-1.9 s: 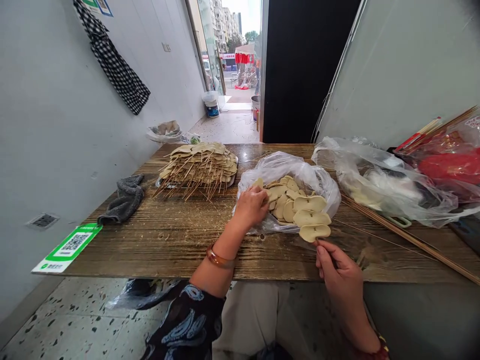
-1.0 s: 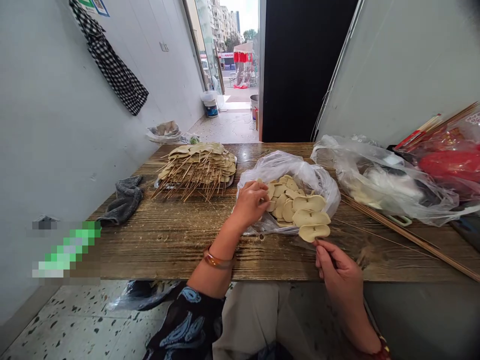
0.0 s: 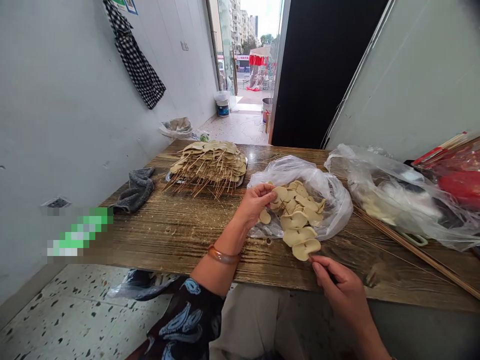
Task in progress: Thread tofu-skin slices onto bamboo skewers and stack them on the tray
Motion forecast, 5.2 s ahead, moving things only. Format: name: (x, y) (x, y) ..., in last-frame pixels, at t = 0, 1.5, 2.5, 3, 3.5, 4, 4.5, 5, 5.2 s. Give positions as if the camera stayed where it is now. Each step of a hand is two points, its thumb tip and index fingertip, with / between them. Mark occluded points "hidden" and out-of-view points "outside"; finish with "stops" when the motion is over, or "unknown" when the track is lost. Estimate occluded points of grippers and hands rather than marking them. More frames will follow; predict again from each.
bamboo skewer loaded with tofu-skin slices: (300, 236) (300, 236) (301, 234) (301, 233) (305, 231) (296, 226) (298, 221) (292, 216) (286, 214)
oval tofu-skin slice: (279, 193) (280, 196) (284, 196) (287, 196) (290, 199) (282, 197) (286, 198) (282, 195) (278, 193)
left hand: (280, 194)/(277, 192) (280, 195)/(278, 193) (284, 200)/(283, 195) (286, 202)/(287, 200) (288, 197)/(292, 197) (285, 199)/(287, 202) (279, 189)/(290, 198) (285, 199)/(285, 199) (281, 195)/(281, 194)
right hand: (315, 265)/(308, 263) (314, 266)/(307, 262) (313, 263)/(307, 258) (311, 262)/(305, 259) (317, 261)/(310, 257) (306, 256)/(300, 253) (311, 253)/(305, 250) (304, 253)/(297, 245) (300, 253)/(295, 249)

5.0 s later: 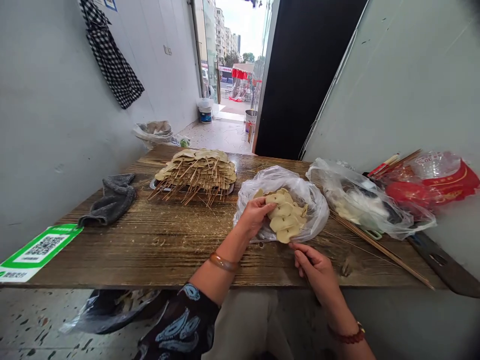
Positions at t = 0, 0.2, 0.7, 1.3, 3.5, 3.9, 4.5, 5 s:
bamboo skewer loaded with tofu-skin slices: (284, 220) (279, 218) (277, 199) (276, 196) hidden hidden hidden hidden
oval tofu-skin slice: (276, 201) (271, 199) (272, 176) (273, 173) hidden hidden hidden hidden
right hand: (296, 252)/(288, 247) (292, 253)/(286, 250) (282, 227)/(279, 227) (280, 225)/(276, 226) unknown

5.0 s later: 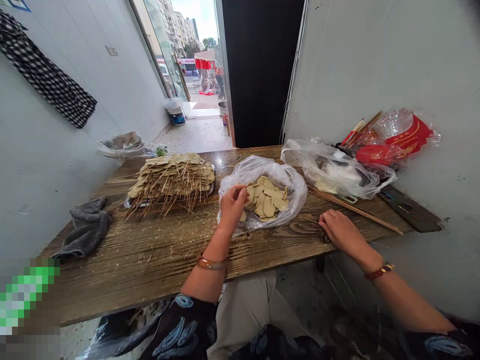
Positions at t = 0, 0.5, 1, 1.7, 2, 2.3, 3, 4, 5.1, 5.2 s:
thin bamboo skewer: hidden hidden hidden (316, 258) (319, 253) (319, 247) (282, 198) (264, 201) stops
long oval tofu-skin slice: hidden hidden hidden (263, 191) (259, 195) (256, 194) (256, 185) stops
left hand: (248, 189)/(248, 189) (255, 192)/(256, 191) (278, 204)/(273, 201) (268, 189)/(261, 189) (261, 193)/(256, 194) (259, 193)/(252, 195) (258, 183)/(253, 186) (252, 185)/(249, 185) (255, 187)/(252, 188) (256, 187)/(253, 188)
right hand: (320, 222)/(321, 225) (318, 224)/(320, 228) (319, 235)/(317, 238) (323, 256)/(325, 257) (324, 255)/(328, 258) (322, 246)/(322, 249) (278, 187)/(275, 188) (270, 204)/(263, 204) stops

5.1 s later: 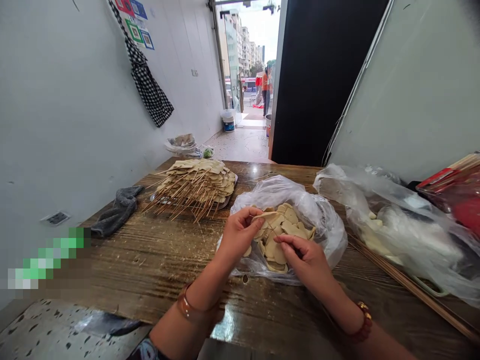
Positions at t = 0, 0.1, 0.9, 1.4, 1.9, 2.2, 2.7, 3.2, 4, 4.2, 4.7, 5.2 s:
thin bamboo skewer: (277, 238) (277, 236) (279, 239) (279, 240) (280, 237) (279, 237) (281, 235) (278, 237) (283, 231) (298, 216) (298, 215) (289, 222)
long oval tofu-skin slice: (268, 214) (269, 214) (270, 221) (269, 224) (271, 223) (273, 221) (283, 226) (271, 224) (286, 224) (297, 213) (299, 211) (291, 219)
left hand: (268, 219)/(265, 218) (268, 220)/(266, 219) (269, 220)/(267, 219) (268, 221)/(266, 221) (272, 223)/(270, 222) (271, 223)/(270, 222) (278, 231)/(275, 231) (265, 215)/(265, 223) (280, 226)/(280, 234) (281, 232)/(279, 233) (285, 248)/(280, 248) (261, 213)/(258, 211)
right hand: (283, 244)/(274, 241) (283, 244)/(274, 241) (283, 245)/(276, 245) (283, 247)/(277, 245) (283, 244)/(277, 243) (283, 243)/(277, 243) (285, 241)/(281, 246) (281, 242)/(276, 244) (286, 237)/(280, 239) (301, 227)/(294, 226) (303, 225)/(296, 223) (296, 233)/(289, 232)

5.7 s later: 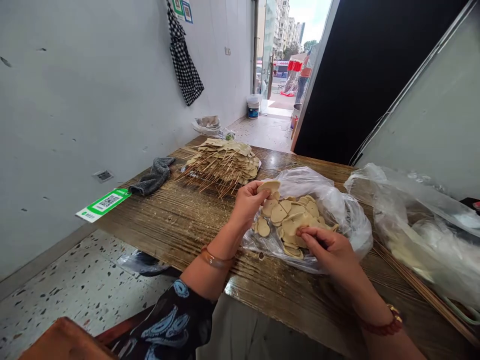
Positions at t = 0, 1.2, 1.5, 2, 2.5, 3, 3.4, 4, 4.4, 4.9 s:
thin bamboo skewer: (299, 226) (298, 226) (297, 226) (297, 226) (296, 225) (295, 224) (295, 224) (300, 220) (293, 222) (291, 218)
long oval tofu-skin slice: (299, 224) (298, 223) (299, 223) (299, 223) (298, 223) (296, 222) (296, 221) (300, 216) (293, 215) (292, 212)
oval tofu-skin slice: (269, 187) (269, 186) (272, 188) (273, 190) (272, 191) (275, 193) (279, 193) (291, 202) (281, 196) (283, 197)
left hand: (273, 191)/(271, 188) (270, 188)/(268, 186) (274, 191)/(271, 189) (275, 193)/(272, 190) (272, 191)/(269, 190) (276, 192)/(271, 193) (281, 194)/(272, 195) (291, 201)/(293, 203) (286, 197)/(288, 196) (289, 199)/(290, 201)

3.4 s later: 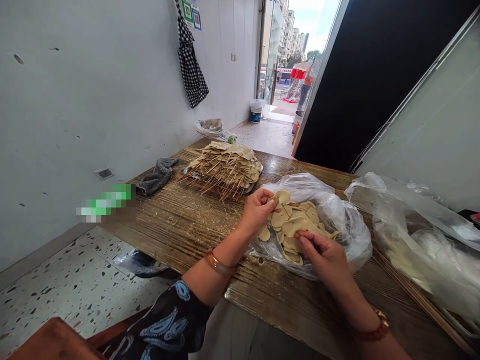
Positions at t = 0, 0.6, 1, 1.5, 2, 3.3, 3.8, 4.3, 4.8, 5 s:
thin bamboo skewer: (296, 229) (301, 226) (294, 228) (293, 223) (301, 223) (313, 213) (300, 229) (297, 233) (301, 240) (303, 245)
long oval tofu-skin slice: (297, 226) (301, 222) (295, 221) (294, 217) (302, 219) (314, 214) (300, 230) (298, 235) (303, 243) (306, 249)
oval tofu-skin slice: (281, 198) (293, 207) (283, 201) (286, 202) (294, 209) (311, 198) (290, 216) (290, 220) (295, 229) (297, 235)
oval tofu-skin slice: hidden hidden hidden hidden hidden (288, 210) (273, 197) (268, 191) (274, 196) (276, 198)
left hand: (283, 199)/(275, 200) (294, 207)/(295, 208) (289, 203)/(290, 201) (292, 204)/(292, 206) (298, 209)/(299, 211) (293, 206)/(287, 204) (275, 196)/(271, 192) (268, 193)/(267, 188) (274, 197)/(272, 193) (276, 199)/(275, 194)
right hand: (301, 238)/(294, 238) (305, 233)/(296, 233) (299, 236)/(292, 236) (300, 233)/(292, 236) (304, 230)/(298, 235) (321, 225)/(311, 226) (307, 241)/(301, 246) (306, 245)/(302, 248) (311, 255)/(307, 259) (314, 262)/(309, 266)

